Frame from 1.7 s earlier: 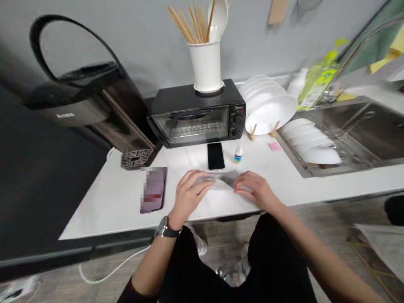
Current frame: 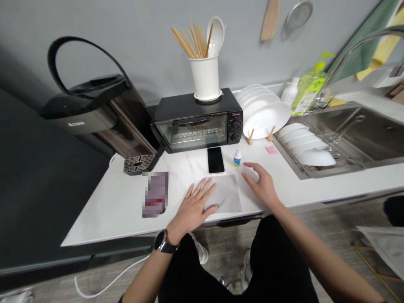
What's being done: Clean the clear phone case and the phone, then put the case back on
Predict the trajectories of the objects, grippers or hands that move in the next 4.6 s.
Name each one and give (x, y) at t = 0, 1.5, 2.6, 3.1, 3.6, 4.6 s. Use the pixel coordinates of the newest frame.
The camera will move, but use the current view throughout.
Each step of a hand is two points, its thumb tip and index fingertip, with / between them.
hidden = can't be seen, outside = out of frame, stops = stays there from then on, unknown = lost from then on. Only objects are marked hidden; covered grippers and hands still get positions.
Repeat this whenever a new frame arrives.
small spray bottle: (237, 157) (245, 187) hidden hidden hidden (257, 153)
left hand: (215, 207)/(216, 186) (192, 184)/(195, 194) (196, 186)/(194, 195) (197, 187)/(196, 195) (248, 211)/(230, 213) (220, 203)/(221, 188)
right hand: (243, 174)/(242, 164) (241, 193)/(234, 177) (238, 183)/(223, 181) (234, 184)/(223, 182) (240, 219)/(228, 211) (253, 171)/(247, 162)

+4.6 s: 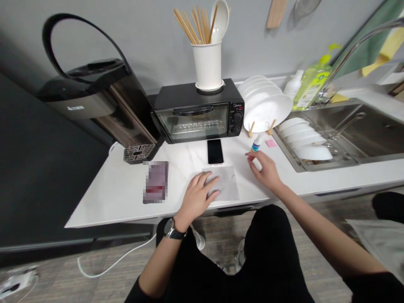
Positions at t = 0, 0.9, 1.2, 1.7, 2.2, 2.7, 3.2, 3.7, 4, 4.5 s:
black smartphone: (215, 151) (215, 150) (214, 150) (221, 151) (225, 153) (218, 141) (220, 141) (221, 142) (217, 140) (208, 137)
clear phone case: (215, 151) (215, 152) (214, 151) (221, 151) (225, 153) (219, 142) (220, 142) (221, 142) (222, 143) (232, 155)
left hand: (218, 192)/(219, 178) (223, 155)/(208, 150) (211, 161)/(207, 149) (219, 159)/(220, 142) (221, 160)/(222, 143) (220, 151)/(211, 133) (221, 151)/(209, 130) (222, 152)/(211, 130) (222, 147)/(212, 131) (214, 146)/(208, 128)
right hand: (251, 163)/(245, 154) (220, 148)/(221, 150) (220, 142)/(225, 146) (225, 135)/(218, 145) (227, 135)/(223, 143) (228, 134)/(222, 137) (229, 133)/(223, 135) (229, 132)/(222, 135) (223, 136)/(224, 129) (232, 134)/(228, 134)

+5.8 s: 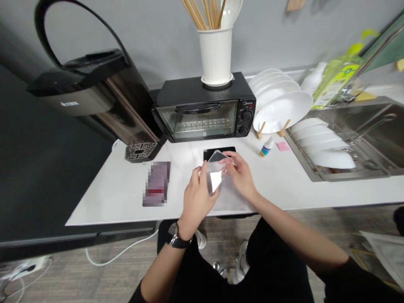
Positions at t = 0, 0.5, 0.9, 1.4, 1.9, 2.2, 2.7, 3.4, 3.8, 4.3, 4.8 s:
grey cleaning cloth: (226, 195) (244, 183) (236, 175) (224, 183) (221, 183) (246, 178) (244, 177) (238, 180) (243, 180) (236, 183) (232, 183)
clear phone case: (216, 171) (211, 182) (219, 185) (230, 181) (235, 181) (225, 184) (224, 184) (223, 184) stops
left hand: (215, 187)/(204, 161) (210, 199)/(205, 175) (222, 198)/(212, 167) (220, 197)/(209, 166) (216, 197)/(211, 166) (220, 197)/(213, 166) stops
right hand: (228, 159)/(225, 153) (257, 172)/(259, 178) (232, 190)/(231, 185) (222, 209)/(216, 191) (211, 211)/(211, 191) (238, 193)/(239, 182) (239, 195)/(237, 187) (229, 193)/(231, 181) (241, 195)/(238, 189) (233, 201)/(230, 194) (228, 207)/(225, 196)

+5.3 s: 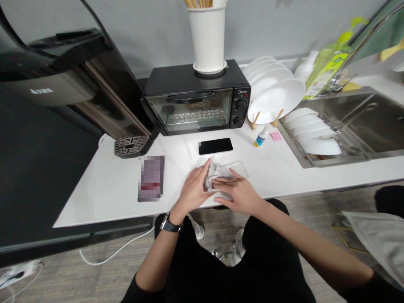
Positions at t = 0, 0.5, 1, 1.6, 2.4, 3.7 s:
grey cleaning cloth: (218, 174) (215, 177) (216, 174) (218, 176) (211, 169) (227, 163)
clear phone case: (230, 173) (231, 172) (229, 172) (226, 168) (222, 163) (218, 166)
left hand: (217, 189)/(211, 159) (218, 189)/(212, 160) (219, 190)/(215, 159) (216, 185)/(223, 157) (210, 179)/(217, 152) (212, 178)/(218, 152)
right hand: (214, 202)/(211, 189) (207, 202)/(207, 185) (218, 196)/(213, 179) (222, 195)/(213, 176) (220, 195)/(209, 172) (229, 178)/(227, 168)

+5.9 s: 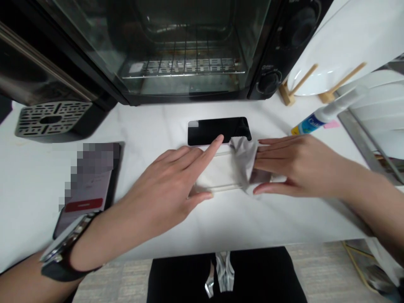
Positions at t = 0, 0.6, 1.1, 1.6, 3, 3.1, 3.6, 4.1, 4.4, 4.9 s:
grey cleaning cloth: hidden hidden (215, 177) (237, 163) (233, 164) (225, 175) (240, 164) (216, 183) (230, 163) (219, 172)
clear phone case: (224, 170) (226, 172) (240, 163) (218, 166) (217, 170) (223, 173) (215, 170) (242, 168) (213, 175) (215, 175)
left hand: (211, 188)/(225, 138) (210, 191)/(221, 139) (208, 189)/(225, 139) (208, 184)/(218, 135) (211, 192)/(226, 144) (216, 195)/(232, 148) (200, 191)/(218, 148) (214, 204)/(230, 152) (203, 190)/(218, 144) (203, 192)/(220, 147)

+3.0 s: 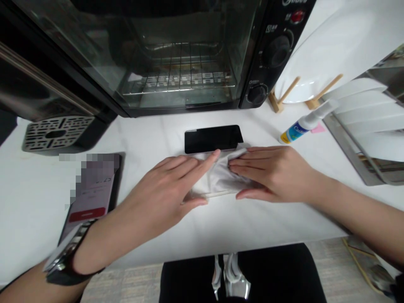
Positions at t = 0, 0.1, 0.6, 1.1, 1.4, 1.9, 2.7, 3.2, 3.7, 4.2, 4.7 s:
grey cleaning cloth: (226, 171) (219, 181) (232, 171) (211, 190) (224, 170) (213, 179) (227, 172) (218, 182) (216, 191) (229, 166) (228, 174)
clear phone case: (211, 177) (217, 180) (210, 178) (234, 174) (208, 182) (209, 182) (208, 182) (224, 176) (242, 176) (208, 179) (207, 180)
left hand: (207, 198)/(218, 153) (212, 201)/(224, 156) (196, 198)/(211, 156) (211, 210)/(223, 160) (199, 197)/(211, 153) (200, 199)/(213, 156) (200, 199)/(217, 158) (204, 201)/(220, 159) (212, 207)/(230, 163) (203, 196)/(216, 154) (197, 196)/(211, 154)
right hand: (236, 207)/(224, 171) (232, 222)/(217, 178) (244, 200)/(235, 184) (235, 242)/(210, 207) (238, 204)/(227, 176) (237, 224)/(222, 195) (240, 201)/(232, 185) (236, 228)/(219, 198) (232, 245)/(208, 195) (237, 204)/(223, 169) (241, 206)/(230, 190)

